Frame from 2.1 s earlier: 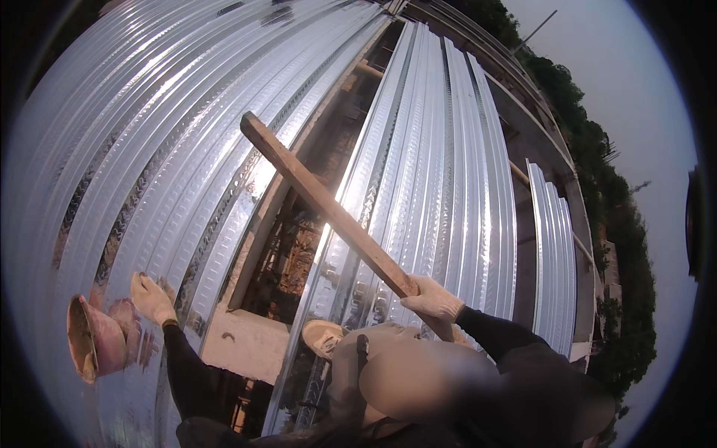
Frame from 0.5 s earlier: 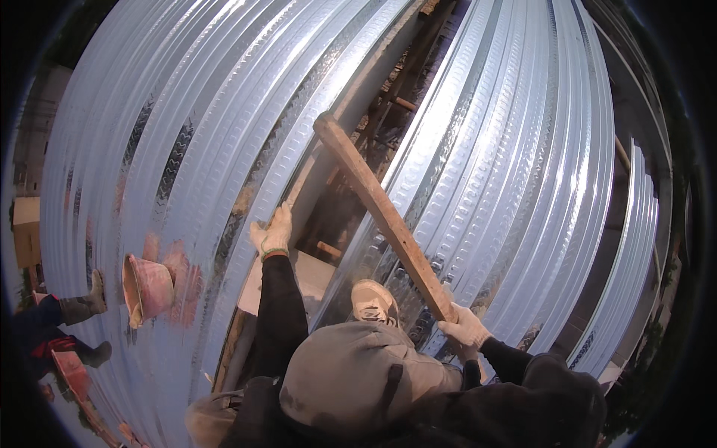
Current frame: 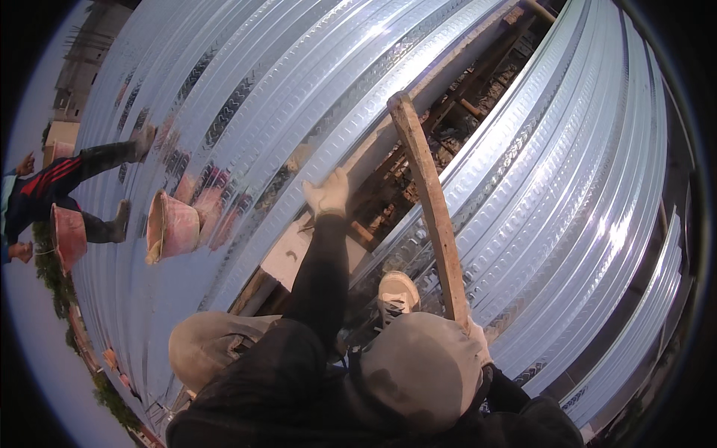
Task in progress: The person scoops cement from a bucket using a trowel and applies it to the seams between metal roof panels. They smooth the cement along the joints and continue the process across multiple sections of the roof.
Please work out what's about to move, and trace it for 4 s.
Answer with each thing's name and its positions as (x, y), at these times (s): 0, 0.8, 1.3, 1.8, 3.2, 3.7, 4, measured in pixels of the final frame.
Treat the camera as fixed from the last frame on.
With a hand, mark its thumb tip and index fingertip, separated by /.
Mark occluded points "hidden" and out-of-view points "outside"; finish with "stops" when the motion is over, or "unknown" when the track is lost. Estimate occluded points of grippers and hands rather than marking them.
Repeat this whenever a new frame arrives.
wooden beam: (435, 213) (492, 237) (522, 181) (522, 171) (448, 161) stops
pink cement bucket: (171, 226) (171, 226) (171, 226) (171, 226) (177, 211) (226, 169) (239, 164)
trowel with wooden handle: hidden hidden hidden hidden (183, 218) (274, 160) (303, 143)
left hand: (301, 178)/(313, 162) (336, 158)/(322, 163) (339, 157)/(321, 168) (337, 159)/(354, 172) (175, 235)/(161, 225) (212, 206)/(183, 166) (220, 183)/(205, 140)
right hand: (451, 333)/(456, 320) (510, 313)/(510, 305) (542, 234)/(548, 226) (549, 207)/(569, 186) (353, 247)/(349, 235) (251, 203)/(269, 190) (288, 176)/(299, 163)

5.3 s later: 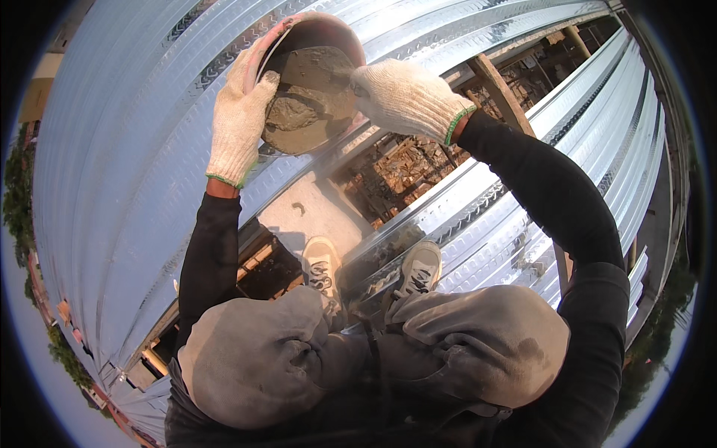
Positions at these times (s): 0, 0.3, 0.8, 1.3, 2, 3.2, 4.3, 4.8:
pink cement bucket: (306, 82) (322, 77) (276, 68) (230, 65) (221, 66) (285, 78) (309, 80) (314, 79)
trowel with wooden handle: (336, 76) (340, 101) (285, 97) (392, 192) (314, 152) (319, 94) (290, 111) (284, 101)
left hand: (273, 81)/(273, 37) (296, 55)/(283, 26) (231, 54)/(234, 28) (183, 71)/(192, 65) (176, 76)/(184, 73) (243, 49)/(242, 23) (303, 45)/(295, 16) (293, 52)/(287, 20)
right hand: (363, 105)/(371, 94) (361, 118)/(368, 112) (323, 127)/(338, 126) (418, 212)/(424, 212) (330, 186)/(335, 184) (356, 118)/(362, 107) (325, 123)/(338, 137) (308, 119)/(318, 108)

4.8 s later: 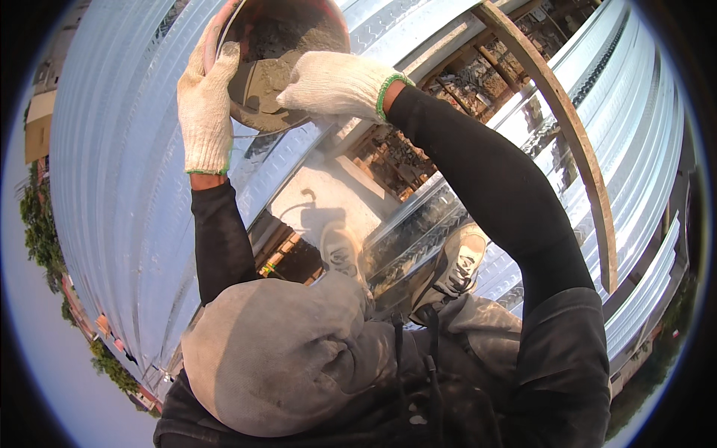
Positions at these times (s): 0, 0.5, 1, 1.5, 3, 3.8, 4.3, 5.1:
pink cement bucket: (280, 60) (275, 65) (261, 60) (246, 57) (243, 61) (282, 51) (256, 63) (263, 72)
trowel with wooden handle: (273, 90) (287, 95) (323, 97) (426, 128) (351, 134) (313, 59) (262, 69) (276, 101)
left hand: (239, 39)/(227, 9) (243, 41)/(231, 7) (204, 51)/(201, 21) (183, 54)/(183, 33) (188, 54)/(187, 32) (247, 32)/(243, 6) (206, 41)/(211, 14) (228, 45)/(223, 19)
right hand: (284, 105)/(295, 91) (300, 106)/(318, 101) (343, 124)/(354, 132) (427, 152)/(429, 166) (339, 161)/(347, 164) (335, 88)/(338, 88) (305, 86)/(301, 78) (316, 119)/(315, 115)

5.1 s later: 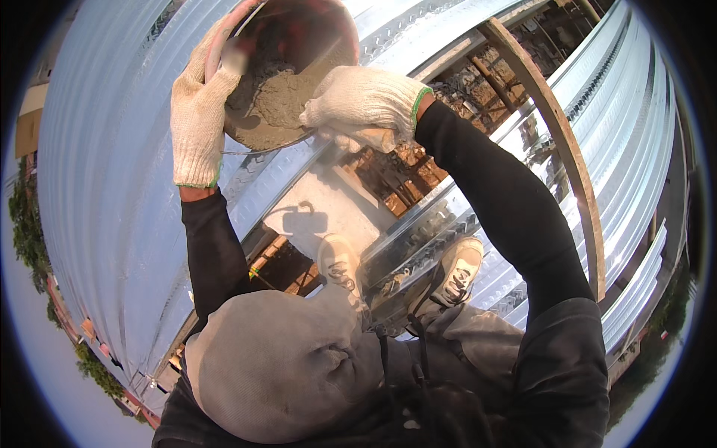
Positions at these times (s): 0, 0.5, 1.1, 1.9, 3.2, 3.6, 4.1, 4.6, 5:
pink cement bucket: (286, 72) (292, 72) (298, 72) (300, 55) (280, 43) (285, 46) (287, 54) (305, 62) (296, 63)
trowel with wooden handle: (291, 103) (299, 99) (306, 100) (304, 100) (371, 116) (395, 120) (390, 152) (361, 77) (337, 81)
left hand: (252, 37)/(247, 8) (256, 37)/(242, 15) (261, 43)/(253, 11) (258, 19)/(248, 0) (225, 24)/outside (238, 17)/outside (234, 14)/outside (261, 23)/(255, 1) (271, 19)/outside
right hand: (332, 126)/(331, 122) (315, 112)/(333, 105) (321, 120)/(338, 112) (320, 122)/(333, 138) (341, 141)/(353, 137) (353, 144)/(364, 142) (371, 164)/(363, 167) (375, 128)/(384, 117) (326, 85)/(340, 74)

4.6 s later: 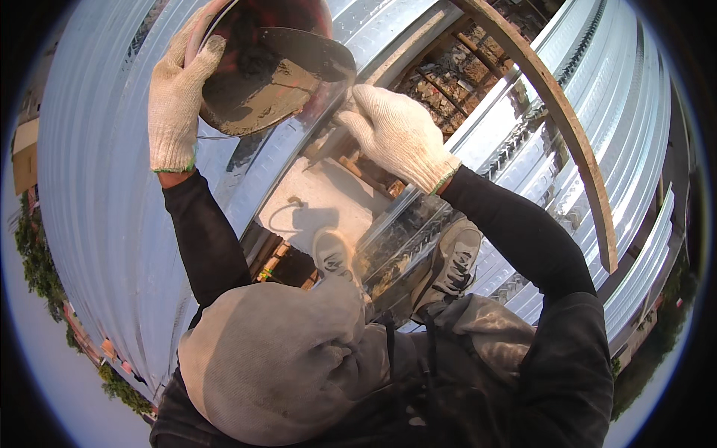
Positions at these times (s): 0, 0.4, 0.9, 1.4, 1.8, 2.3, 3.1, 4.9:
pink cement bucket: (264, 60) (255, 64) (261, 44) (241, 44) (242, 43) (232, 49) (234, 60) (259, 50)
trowel with wooden handle: (325, 65) (299, 73) (263, 87) (411, 60) (416, 86) (395, 85) hidden (270, 75)
left hand: (212, 32)/(207, 12) (220, 27)/(213, 6) (207, 29)/(205, 5) (173, 30)/(177, 7) (172, 30)/(174, 10) (169, 33)/(171, 11) (197, 23)/(204, 3) outside
right hand: (346, 115)/(356, 102) (292, 79)/(307, 66) (277, 104)/(294, 118) (399, 102)/(399, 109) (388, 106)/(392, 113) (388, 101)/(379, 113) (287, 55)/(278, 35) (288, 99)/(298, 113)

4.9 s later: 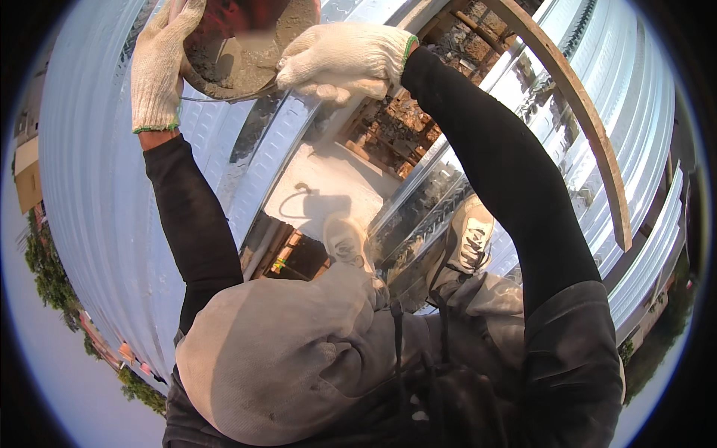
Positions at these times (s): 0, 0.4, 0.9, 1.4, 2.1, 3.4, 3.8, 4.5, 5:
pink cement bucket: (247, 40) (230, 37) (224, 42) (244, 44) (256, 40) (238, 44) (243, 44) (242, 29) (213, 17)
trowel with wooden handle: (260, 63) (399, 93) (363, 144) (369, 88) (269, 78) (359, 119) (327, 150) (392, 43) outside
left hand: outside (176, 1)/outside (169, 3)/outside (190, 6)/outside outside (171, 6)/outside (174, 7)/outside (184, 3)/outside outside
right hand: (280, 84)/(292, 98) (398, 143)/(392, 147) (344, 188)/(353, 185) (373, 146)/(386, 139) (294, 76)/(307, 96) (367, 118)/(341, 134) (345, 143)/(318, 156) (368, 92)/(369, 99) (275, 9)/outside

